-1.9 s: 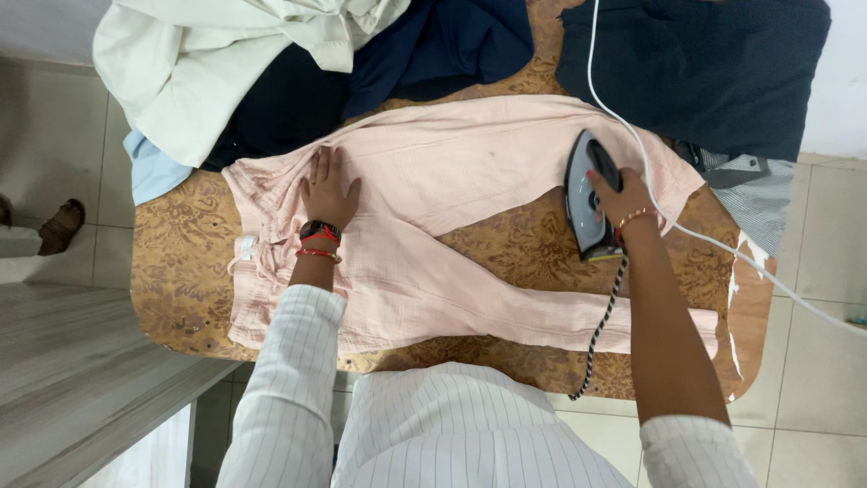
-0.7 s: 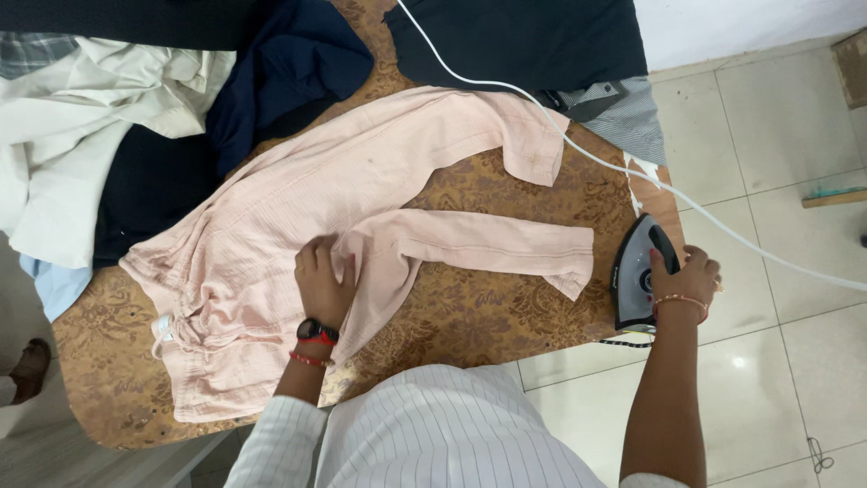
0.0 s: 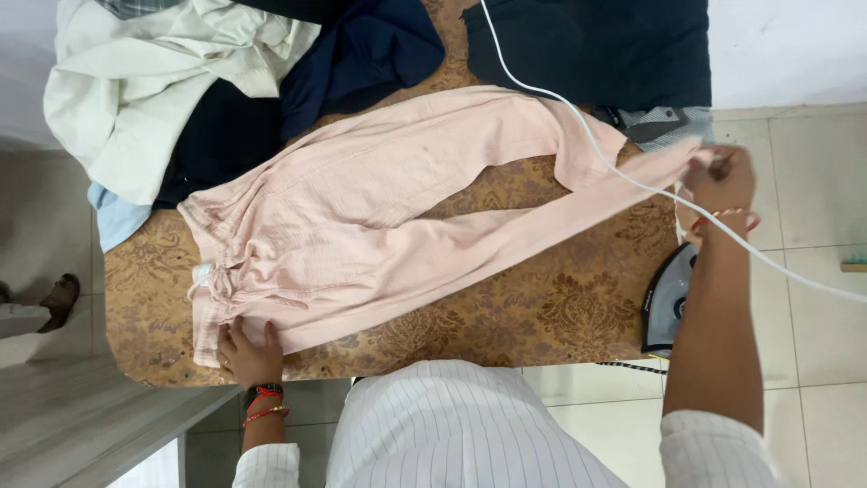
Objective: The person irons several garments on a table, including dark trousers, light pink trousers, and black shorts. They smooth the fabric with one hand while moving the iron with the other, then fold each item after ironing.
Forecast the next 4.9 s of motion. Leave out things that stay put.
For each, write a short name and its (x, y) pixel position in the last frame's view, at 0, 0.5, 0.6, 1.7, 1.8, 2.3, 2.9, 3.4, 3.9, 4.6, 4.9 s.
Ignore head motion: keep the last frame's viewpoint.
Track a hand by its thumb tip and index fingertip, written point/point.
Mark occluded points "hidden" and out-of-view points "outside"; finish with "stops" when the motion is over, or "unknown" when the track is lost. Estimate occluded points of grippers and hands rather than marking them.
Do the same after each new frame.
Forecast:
gray and black iron: (667, 305) (667, 305) (667, 305) (311, 326) (312, 304) (391, 276) (513, 260) (460, 286) (676, 251) (659, 243) (698, 239)
left hand: (271, 328)/(239, 319) (303, 347)/(269, 328) (304, 347)/(270, 328) (274, 326)/(231, 305) (279, 330)/(228, 306) (281, 323)/(242, 293) (365, 291)/(357, 257) (417, 278)/(408, 245) (415, 276)/(410, 243) (447, 269)/(441, 234) (447, 267)/(440, 233)
right hand: (692, 168)/(708, 164) (709, 252)/(753, 246) (679, 282)/(726, 281) (290, 334)/(317, 310) (299, 312)/(327, 294) (388, 267)/(413, 267) (519, 240)/(532, 249) (457, 281)/(478, 270) (672, 226)/(676, 244) (637, 226)/(646, 240) (652, 220)/(673, 234)

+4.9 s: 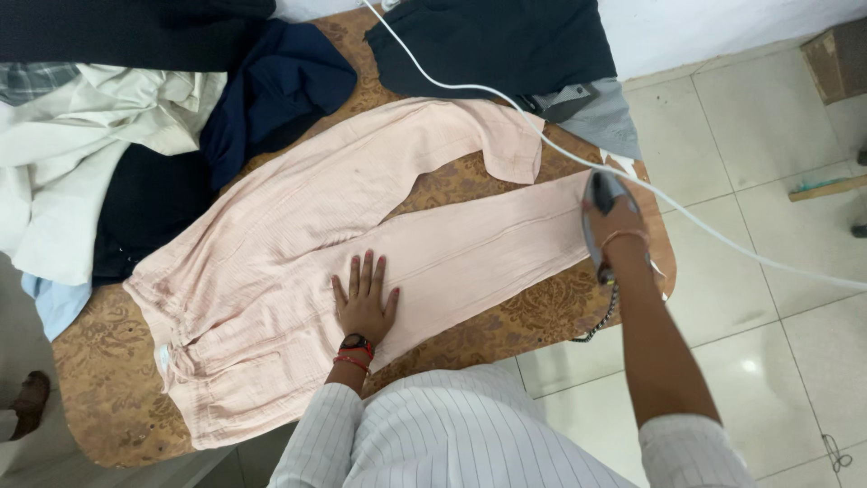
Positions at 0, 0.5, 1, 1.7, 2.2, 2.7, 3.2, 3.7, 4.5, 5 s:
light pink trousers: (339, 241) (339, 241) (339, 241) (339, 241) (339, 241) (339, 241) (353, 255) (328, 279) (315, 289) (315, 292)
gray and black iron: (606, 221) (491, 269) (588, 256) (623, 291) (612, 301) (604, 300) stops
left hand: (394, 288)/(380, 256) (391, 287)/(378, 255) (388, 295)/(366, 263) (360, 326)/(342, 297) (246, 344)/(213, 337) (223, 425)/(219, 454) (183, 419)/(204, 415) outside/(109, 463) (68, 382)/(68, 368) (139, 376)/(106, 349)
right hand: (580, 203)/(606, 212) (484, 262)/(504, 259) (576, 245)/(600, 249) (636, 253)/(637, 271) (640, 264)/(655, 290) (581, 227)/(598, 231) (584, 227)/(607, 229) (572, 227)/(580, 232) (518, 122)/(521, 126) (500, 133)/(494, 117)

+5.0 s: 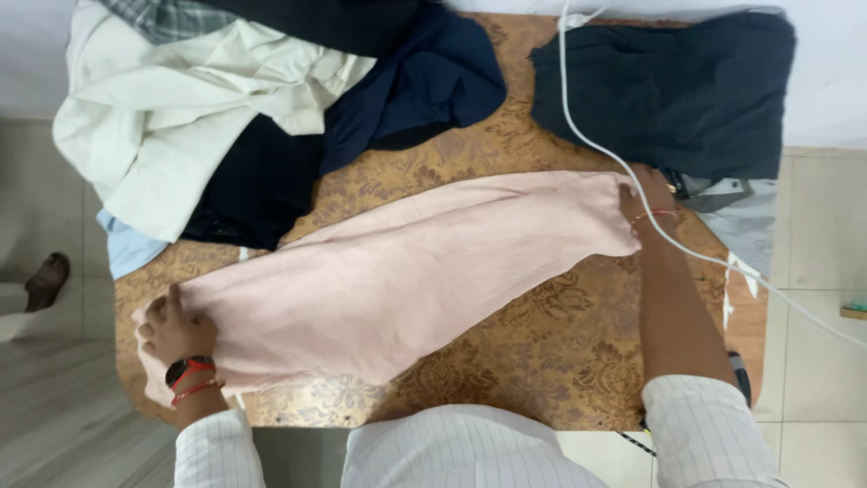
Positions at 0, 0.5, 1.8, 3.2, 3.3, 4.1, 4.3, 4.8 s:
light pink trousers: (386, 285) (418, 305) (421, 307) (447, 256) (445, 270) (449, 272) (429, 280) (425, 276)
gray and black iron: (737, 377) (737, 377) (737, 377) (737, 377) (737, 377) (606, 389) (458, 343) (278, 354)
left hand: (197, 320)/(171, 285) (193, 311)/(187, 305) (131, 327)/(124, 324) (207, 380)/(214, 372) (229, 389)/(233, 374) (241, 323)/(240, 321) (215, 320)/(186, 318) (264, 318)/(243, 293)
right hand: (632, 187)/(632, 168) (667, 253)/(675, 239) (765, 267)/(765, 257) (735, 311)/(761, 286) (725, 333)/(770, 305) (632, 374)/(617, 379) (471, 334)/(470, 328) (268, 340)/(298, 332)

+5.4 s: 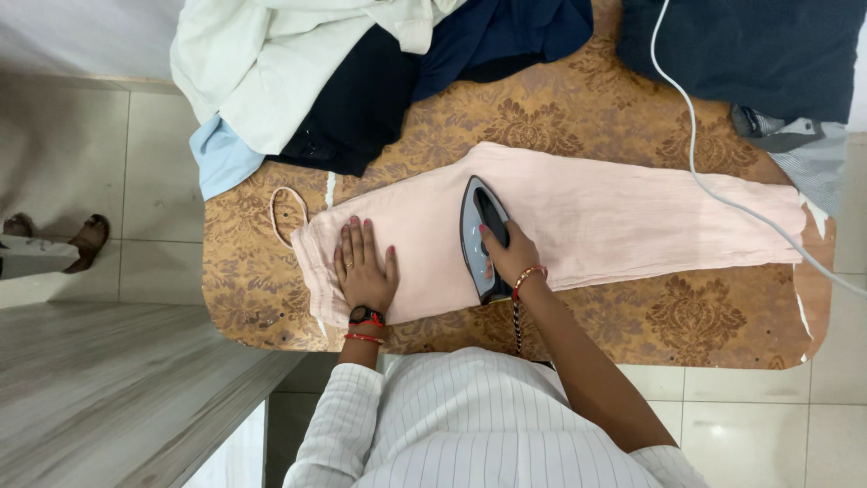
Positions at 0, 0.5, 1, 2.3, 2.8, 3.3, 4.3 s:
gray and black iron: (488, 240) (596, 242) (549, 251) (628, 256) (793, 273) (686, 272) (804, 336)
left hand: (389, 249)/(364, 221) (366, 245)/(356, 216) (501, 222)/(495, 190) (555, 229)/(550, 195) (553, 232)/(550, 197) (552, 230)/(548, 196) (455, 252)/(452, 231)
right hand: (480, 230)/(489, 238) (600, 225)/(603, 240) (548, 243)/(557, 250) (632, 251)/(634, 258) (807, 251)/(791, 275) (697, 263)/(690, 276) (844, 323)/(840, 344)

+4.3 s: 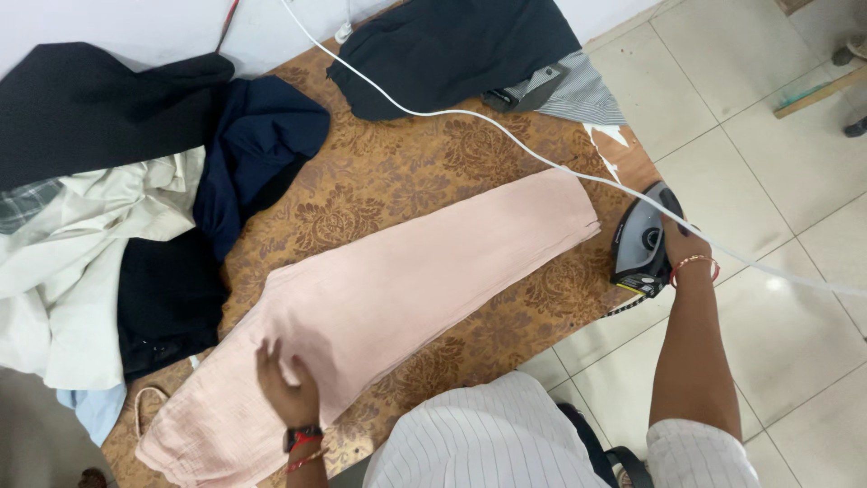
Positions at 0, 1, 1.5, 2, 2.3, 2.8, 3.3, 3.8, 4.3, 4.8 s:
light pink trousers: (373, 298) (376, 319) (402, 299) (406, 271) (407, 266) (391, 263) stops
gray and black iron: (648, 240) (665, 236) (665, 236) (648, 251) (588, 259) (276, 353) (296, 306) (342, 302) (453, 254) (582, 190)
left hand: (294, 360)/(280, 345) outside/(133, 484) (159, 373)/(127, 382) (189, 389)/(163, 402) (193, 384)/(194, 383) (199, 366)/(199, 358) (244, 342)/(194, 328) (296, 294)/(265, 280) (318, 285)/(278, 271) (322, 284)/(285, 267)
right hand: (667, 213)/(680, 229) (643, 194)/(639, 200) (619, 143)/(621, 136) (654, 245)/(688, 251) (589, 251)/(602, 247) (271, 360)/(293, 334) (290, 322)/(314, 299) (337, 315)/(357, 294) (447, 254)/(470, 238) (577, 179)/(601, 182)

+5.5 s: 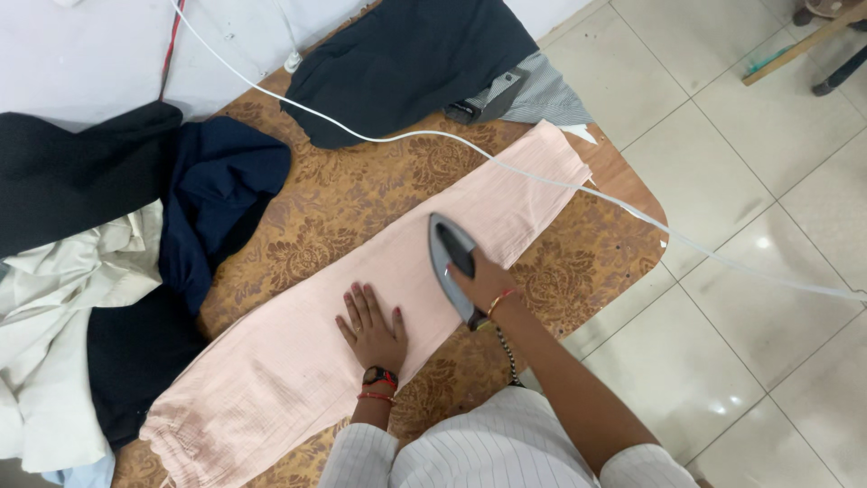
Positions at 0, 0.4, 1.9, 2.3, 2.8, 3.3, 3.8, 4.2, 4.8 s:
gray and black iron: (461, 267) (540, 198) (500, 224) (448, 259) (527, 206) (560, 182) (455, 299) (518, 215) (582, 265)
left hand: (395, 309)/(363, 286) (392, 312)/(362, 287) (389, 311)/(360, 286) (388, 310)/(359, 286) (391, 311)/(363, 285) (390, 313)/(362, 287) (389, 309)/(360, 285) (391, 313)/(362, 287) (226, 454)/(202, 466)
right hand: (448, 268)/(473, 257) (538, 181)/(565, 186) (487, 221)/(506, 217) (439, 261)/(455, 254) (524, 193)/(537, 199) (564, 159)/(568, 175) (447, 299)/(467, 286) (515, 200)/(532, 213) (593, 244)/(614, 250)

